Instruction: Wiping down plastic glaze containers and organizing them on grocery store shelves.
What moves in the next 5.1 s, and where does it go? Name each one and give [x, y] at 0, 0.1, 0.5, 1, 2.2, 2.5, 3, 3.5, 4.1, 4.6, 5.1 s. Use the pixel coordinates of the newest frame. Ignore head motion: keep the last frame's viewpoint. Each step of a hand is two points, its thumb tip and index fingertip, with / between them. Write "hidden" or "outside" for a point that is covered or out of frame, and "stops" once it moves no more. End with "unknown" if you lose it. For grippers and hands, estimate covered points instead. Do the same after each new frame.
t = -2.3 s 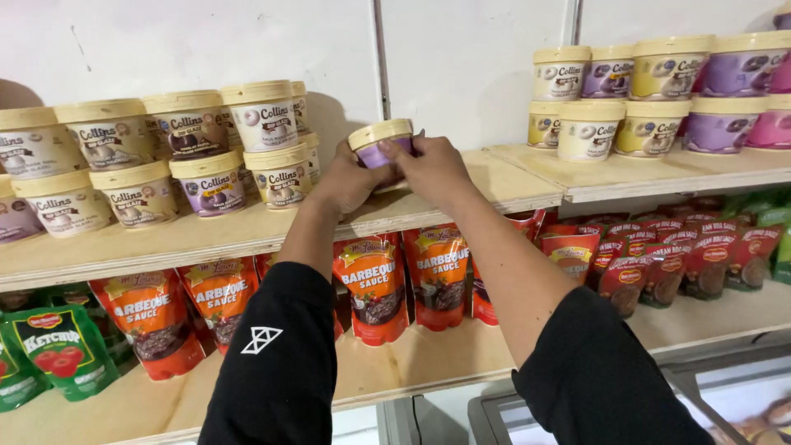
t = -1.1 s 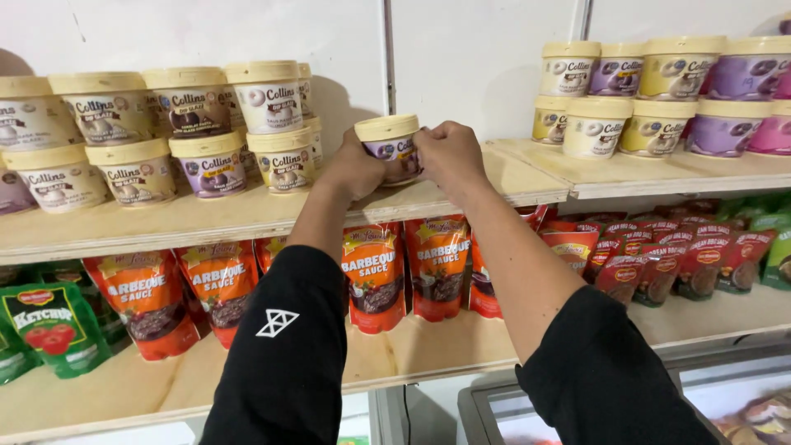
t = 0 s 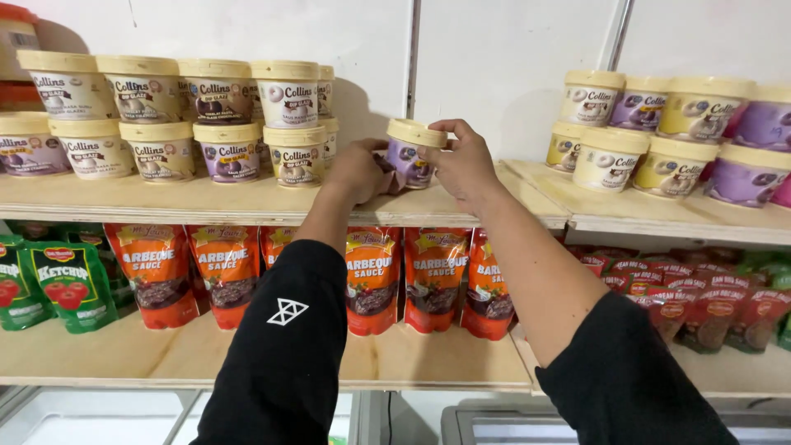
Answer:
purple Collins glaze tub: [414, 153] [425, 158] [483, 158] [533, 134] [533, 142] [527, 142] [528, 141] [524, 143] [517, 143] [524, 135] [593, 91]
left hand: [394, 184]/[387, 147] [392, 185]/[391, 158] [401, 187]/[394, 181] [455, 181]/[431, 177] [450, 188]/[437, 184] stops
right hand: [420, 152]/[427, 132] [432, 155]/[436, 136] [482, 159]/[490, 139] [526, 140]/[538, 120] [540, 136]/[534, 128] [536, 138]/[526, 126] [542, 129]/[530, 126] [532, 134]/[526, 129] [513, 143]/[508, 125] [534, 140]/[530, 121] [597, 96]/[598, 71]

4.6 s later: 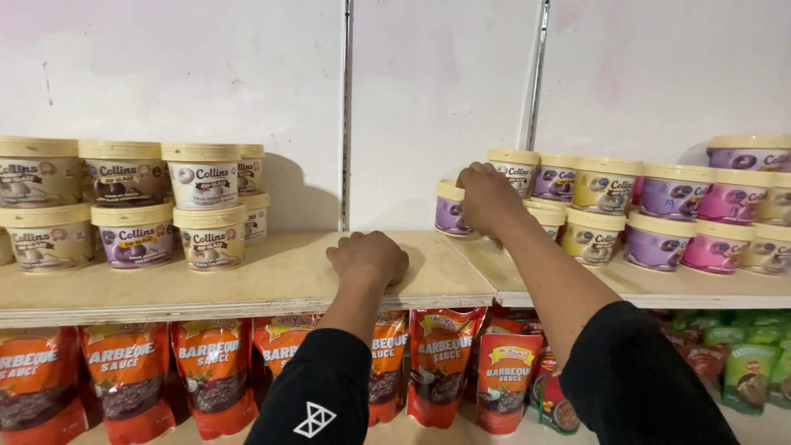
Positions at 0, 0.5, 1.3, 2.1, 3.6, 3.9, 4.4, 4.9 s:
purple Collins glaze tub: [454, 208] [511, 170] [543, 184] stops
white Collins glaze tub: [201, 176] [201, 176] [201, 176] [201, 176] [201, 176] [201, 176] [177, 173] [306, 169]
small mauve wiping cloth: hidden hidden hidden hidden hidden hidden [387, 243] [400, 213]
left hand: [386, 265]/[375, 256] [386, 262]/[377, 254] [428, 261]/[418, 255] [427, 261]/[417, 255] [422, 259]/[397, 223] [393, 219]/[387, 200] [241, 180]/[207, 112] [322, 200]/[281, 132]
right hand: [469, 207]/[464, 189] [521, 169]/[519, 146] [556, 174]/[547, 160] [541, 168]/[539, 156] [424, 259]/[415, 215] [413, 256]/[397, 191] [370, 258]/[381, 250] [396, 221]/[408, 207]

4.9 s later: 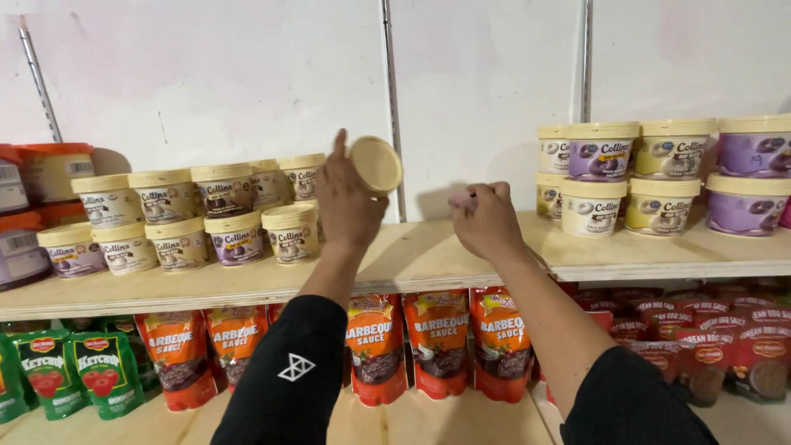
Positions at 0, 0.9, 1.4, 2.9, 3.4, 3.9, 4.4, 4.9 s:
white Collins glaze tub: [370, 168] [449, 200] [444, 205] [446, 215] [444, 220] [448, 221] [451, 215] [442, 220]
small mauve wiping cloth: [462, 200] [447, 213] [449, 191] [476, 210] stops
left hand: [387, 195]/[346, 137] [458, 231]/[434, 177] [456, 234]/[431, 178] [454, 233]/[420, 206] [461, 243]/[439, 210] [466, 234]/[443, 210] [464, 246]/[439, 215] [462, 246]/[435, 232]
right hand: [458, 208]/[469, 193] [465, 208]/[463, 216] [439, 205]/[458, 173] [476, 218]/[479, 211] [473, 227]/[477, 217] [478, 217]/[478, 211] [478, 222]/[480, 214] [469, 223]/[479, 229]

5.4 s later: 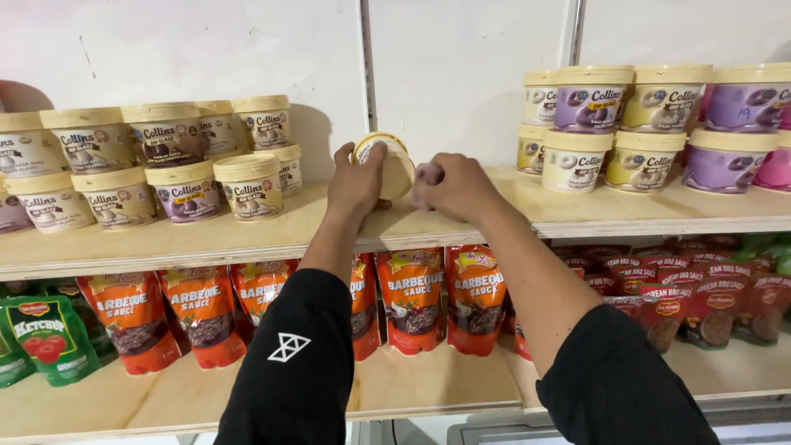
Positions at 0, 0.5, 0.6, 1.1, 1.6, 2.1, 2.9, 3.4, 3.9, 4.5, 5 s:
white Collins glaze tub: [384, 168] [368, 150] [376, 150] [410, 169] [454, 137] [465, 156] [471, 151] stops
small mauve wiping cloth: [425, 180] [397, 197] [399, 198] [420, 211] [413, 195] stops
left hand: [381, 143]/[350, 146] [389, 160]/[356, 162] [402, 161]/[345, 155] [417, 210]/[368, 151] [422, 196]/[406, 183] [418, 192]/[408, 190] stops
right hand: [423, 189]/[436, 190] [413, 184]/[412, 169] [415, 185]/[426, 163] [391, 181]/[445, 128] [443, 149]/[478, 111] [476, 154]/[472, 133] [481, 145]/[477, 128] [485, 139]/[476, 115] [495, 141]/[487, 126] stops

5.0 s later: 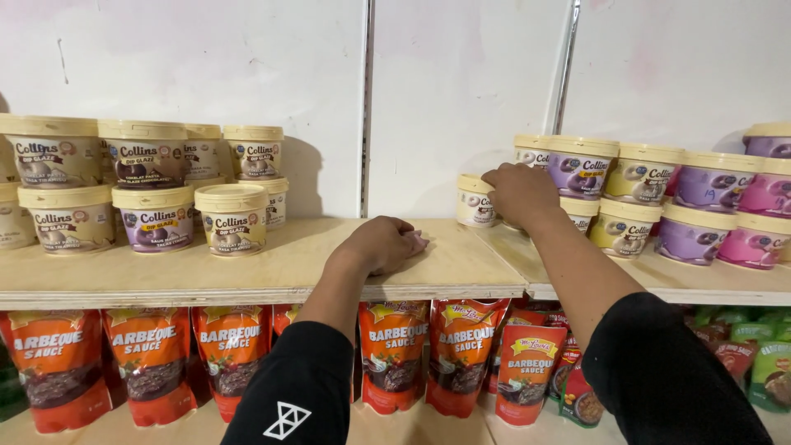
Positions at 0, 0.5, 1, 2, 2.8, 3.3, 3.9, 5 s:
yellow Collins glaze tub: [232, 218] [232, 218] [232, 218] [297, 198] [351, 195] [358, 198] [360, 196] [378, 189]
small mauve wiping cloth: [414, 242] [416, 241] [409, 227] [392, 194] [355, 198] [359, 187] [395, 189] hidden
left hand: [426, 241]/[410, 236] [426, 242]/[411, 235] [396, 219]/[389, 208] [323, 236]/[291, 172] [364, 215]/[333, 170] [378, 238]/[334, 200] [372, 224]/[327, 193] [368, 235]/[325, 163]
right hand: [494, 196]/[487, 184] [501, 193]/[487, 181] [399, 255]/[392, 196] [396, 203]/[401, 182] [336, 213]/[368, 214] [350, 206]/[368, 163] [363, 192]/[373, 206] [350, 207]/[382, 224]

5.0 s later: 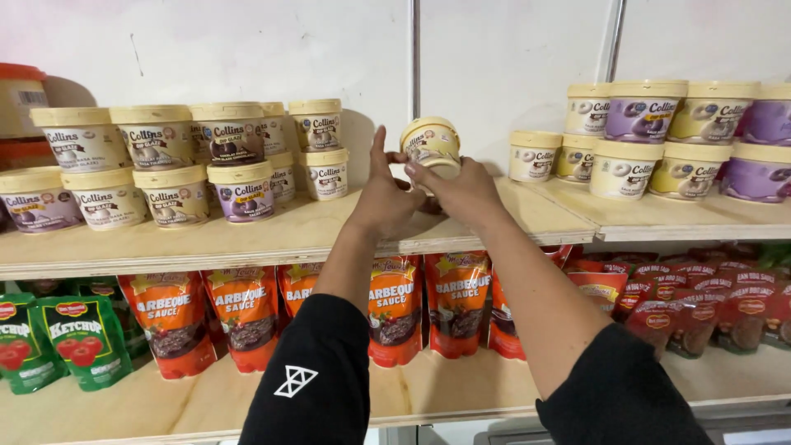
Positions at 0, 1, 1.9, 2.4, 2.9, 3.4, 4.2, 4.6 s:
yellow Collins glaze tub: [430, 151] [389, 166] [388, 164] [378, 162] [382, 157] [392, 158] [413, 179] [409, 181]
left hand: [423, 196]/[376, 130] [411, 171]/[364, 163] [414, 167]/[355, 152] [366, 132]/[342, 151] [367, 135]/[365, 150] [392, 143]/[361, 148] [431, 187]/[373, 151] [415, 184]/[383, 153]
right hand: [407, 170]/[433, 185] [415, 197]/[422, 169] [416, 192]/[428, 172] [395, 192]/[422, 148] [405, 174]/[421, 186] [426, 189]/[419, 175] [451, 138]/[434, 167] [436, 168]/[419, 174]

